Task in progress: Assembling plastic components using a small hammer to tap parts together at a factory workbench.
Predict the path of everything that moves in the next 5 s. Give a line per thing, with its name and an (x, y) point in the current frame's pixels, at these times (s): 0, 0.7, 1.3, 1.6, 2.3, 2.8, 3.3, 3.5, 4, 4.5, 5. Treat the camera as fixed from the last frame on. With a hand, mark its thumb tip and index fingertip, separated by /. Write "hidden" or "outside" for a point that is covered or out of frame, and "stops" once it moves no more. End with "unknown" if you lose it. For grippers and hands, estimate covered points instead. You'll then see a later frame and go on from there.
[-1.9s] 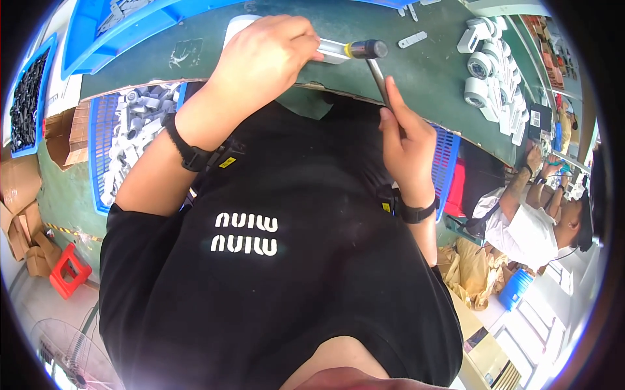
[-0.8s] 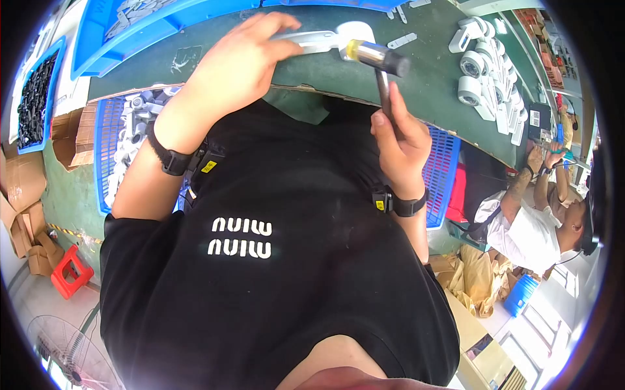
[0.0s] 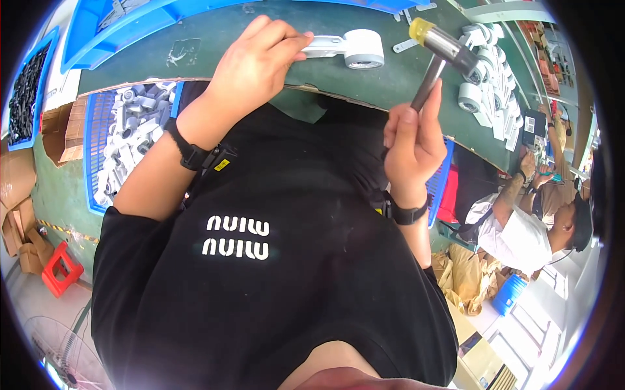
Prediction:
small hammer with yellow and black tips: (434, 71) (396, 69) (407, 77) (384, 68) (406, 60) (479, 107) (438, 63) (362, 52) (417, 55) (421, 66) (423, 80)
white handheld fan: (337, 47) (328, 47) (330, 49) (327, 48) (332, 47) (246, 72) (122, 162) (112, 169) hidden hidden hidden
white handheld fan: (475, 103) (475, 103) (475, 103) (475, 103) (475, 103) (468, 99) (429, 74) (363, 67) (341, 63) (326, 60) (326, 60)
left hand: (295, 54)/(310, 40) (299, 54)/(306, 20) (303, 55)/(304, 19) (302, 57)/(299, 18) (303, 58)/(300, 37) (195, 69)/(210, 72) (118, 169)/(119, 161) (110, 174)/(112, 173) (95, 132)/(116, 128) outside outside
right hand: (387, 106)/(399, 75) (372, 100)/(376, 65) (381, 102)/(388, 71) (360, 101)/(369, 63) (393, 106)/(399, 75) (466, 113)/(483, 103) (429, 89)/(444, 70) (365, 79)/(382, 47) (392, 85)/(395, 63) (392, 83)/(390, 70) (395, 90)/(390, 79)

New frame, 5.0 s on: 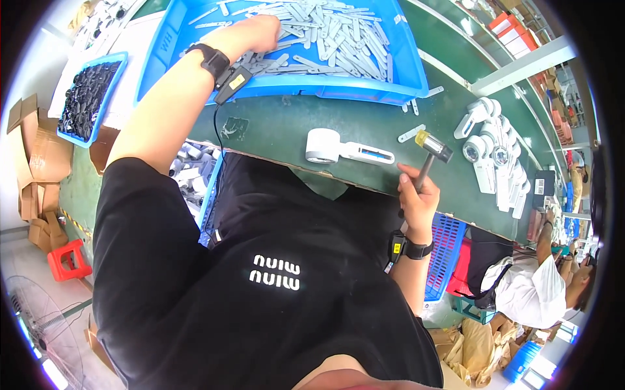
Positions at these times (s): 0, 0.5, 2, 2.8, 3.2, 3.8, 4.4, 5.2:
small hammer with yellow and black tips: (427, 166) (429, 168) (433, 154) (412, 131) (403, 130) (393, 131) (403, 133) (412, 178)
gray plastic cover strip: hidden hidden (391, 149) (360, 150) (362, 151) (368, 153) stops
left hand: (273, 45)/(271, 39) (271, 48)/(265, 40) (364, 165)/(361, 157) (345, 150)/(348, 131) (346, 152)/(344, 145) (350, 155)/(361, 146) stops
right hand: (402, 175)/(399, 165) (403, 175)/(401, 166) (380, 165)/(376, 152) (386, 156)/(381, 150) (381, 157)/(380, 153) (377, 156)/(376, 153) (396, 164)/(400, 145) (401, 211)/(410, 184)

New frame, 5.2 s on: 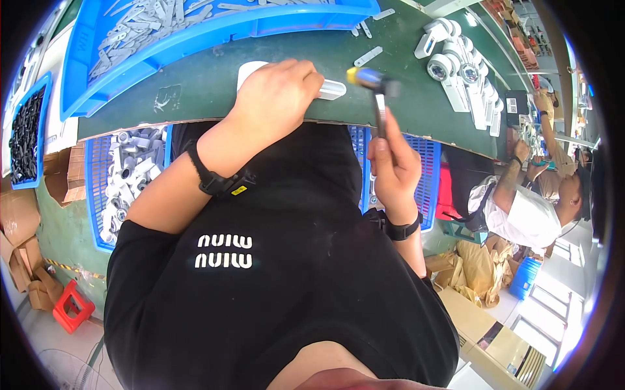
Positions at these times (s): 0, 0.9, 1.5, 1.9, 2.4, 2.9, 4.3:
small hammer with yellow and black tips: (379, 103) (352, 69) (319, 70) (323, 68) (340, 80) (284, 79) (333, 76)
white handheld fan: (293, 85) (285, 60) (284, 64) (283, 65) (281, 65) (281, 65) (283, 70)
gray plastic cover strip: (326, 87) (271, 64) (269, 66) (266, 68) (262, 69) (255, 74) (262, 72)
left hand: (307, 92)/(314, 82) (262, 81)/(264, 64) (262, 80)/(265, 64) (260, 80)/(261, 64) (266, 79)/(255, 44) (266, 81)/(249, 45) (267, 85)/(257, 64)
right hand: (375, 141)/(378, 109) (357, 113)/(354, 76) (344, 106)/(342, 73) (342, 107)/(337, 73) (332, 108)/(324, 74) (316, 112)/(301, 81) (341, 113)/(339, 81)

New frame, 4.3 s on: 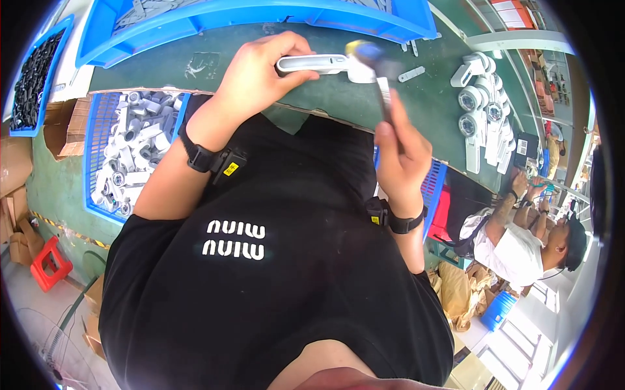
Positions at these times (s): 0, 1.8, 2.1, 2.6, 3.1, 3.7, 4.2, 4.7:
small hammer with yellow and black tips: (383, 86) (428, 91) (418, 60) (392, 48) (389, 45) (373, 49) (367, 46) (428, 112)
white handheld fan: hidden (320, 62) (320, 62) (307, 59) (312, 64) (313, 62) (320, 61) (322, 63)
gray plastic cover strip: hidden hidden (358, 70) (338, 68) (339, 68) (342, 69) (346, 70) (350, 74)
left hand: (313, 76)/(308, 53) outside (326, 47)/(325, 46) (322, 74)/(331, 44) (327, 73)/(322, 59) (330, 70)/(325, 62) (336, 76)/(338, 66) (337, 76)/(336, 67)
right hand: (381, 124)/(388, 93) (402, 109)/(402, 88) (385, 92)/(377, 81) (364, 73)/(362, 76) (363, 74)/(362, 79) (362, 76)/(360, 74) (359, 73)/(360, 74) (410, 138)/(425, 108)

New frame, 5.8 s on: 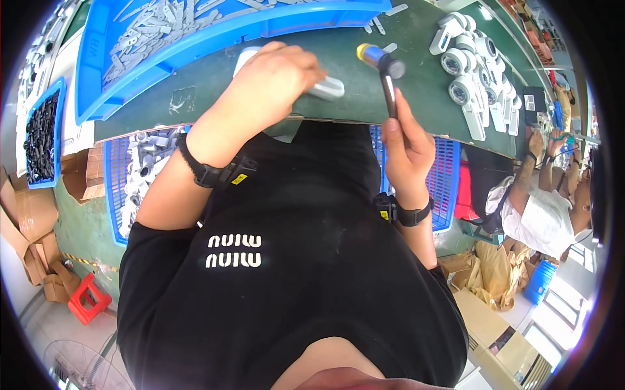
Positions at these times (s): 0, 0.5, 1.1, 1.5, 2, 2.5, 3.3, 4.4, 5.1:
small hammer with yellow and black tips: (388, 86) (381, 88) (424, 80) (389, 72) (345, 78) (366, 84) (327, 91) (494, 128) (365, 59)
white handheld fan: (290, 76) (337, 81) (333, 67) (335, 68) (329, 68) (330, 68) (330, 65) (278, 88) (138, 173)
white handheld fan: (467, 107) (467, 107) (467, 107) (467, 107) (467, 107) (467, 107) (467, 107) (461, 98) (313, 88)
gray plastic cover strip: (322, 83) (318, 73) (316, 66) (315, 66) (303, 71) (308, 71) (309, 68) hidden hidden
left hand: (298, 80)/(313, 72) (296, 79)/(306, 69) (300, 78)/(307, 64) (300, 79)/(305, 67) (299, 79)/(298, 64) (303, 80)/(298, 59) (303, 81)/(296, 49) (230, 84)/(243, 86) (132, 186)/(137, 182)
right hand: (388, 122)/(393, 93) (383, 123)/(385, 93) (400, 121)/(412, 88) (390, 115)/(396, 85) (368, 119)/(362, 84) (383, 123)/(385, 91) (345, 123)/(333, 90) (466, 127)/(477, 124) (360, 96)/(357, 76)

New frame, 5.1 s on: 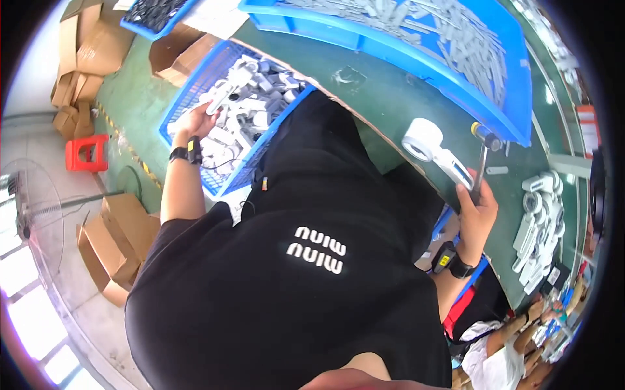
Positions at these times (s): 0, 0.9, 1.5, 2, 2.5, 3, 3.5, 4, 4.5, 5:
small hammer with yellow and black tips: (482, 162) (501, 167) (515, 204) (510, 174) (502, 163) (493, 157) (488, 154) (486, 152) (510, 211) (483, 211)
white handheld fan: (438, 154) (435, 151) (435, 151) (432, 156) (428, 153) (428, 151) (430, 150) (426, 145) (430, 147) (431, 147)
left hand: (210, 101)/(216, 101) (429, 29)/(439, 30) (459, 42)/(461, 41) (435, 160)/(451, 156) (442, 168)/(459, 145) (444, 166)/(440, 154) (445, 166)/(441, 155) (443, 171)/(449, 165) (445, 166)/(448, 164) (446, 165)/(448, 164)
right hand: (460, 185)/(468, 168) (470, 188)/(480, 173) (486, 199)/(484, 201) (467, 185)/(468, 176) (471, 174)/(470, 175) (467, 172)/(466, 173) (463, 170)/(462, 167) (463, 170)/(462, 168) (480, 230)/(503, 211) (465, 235)/(484, 216)

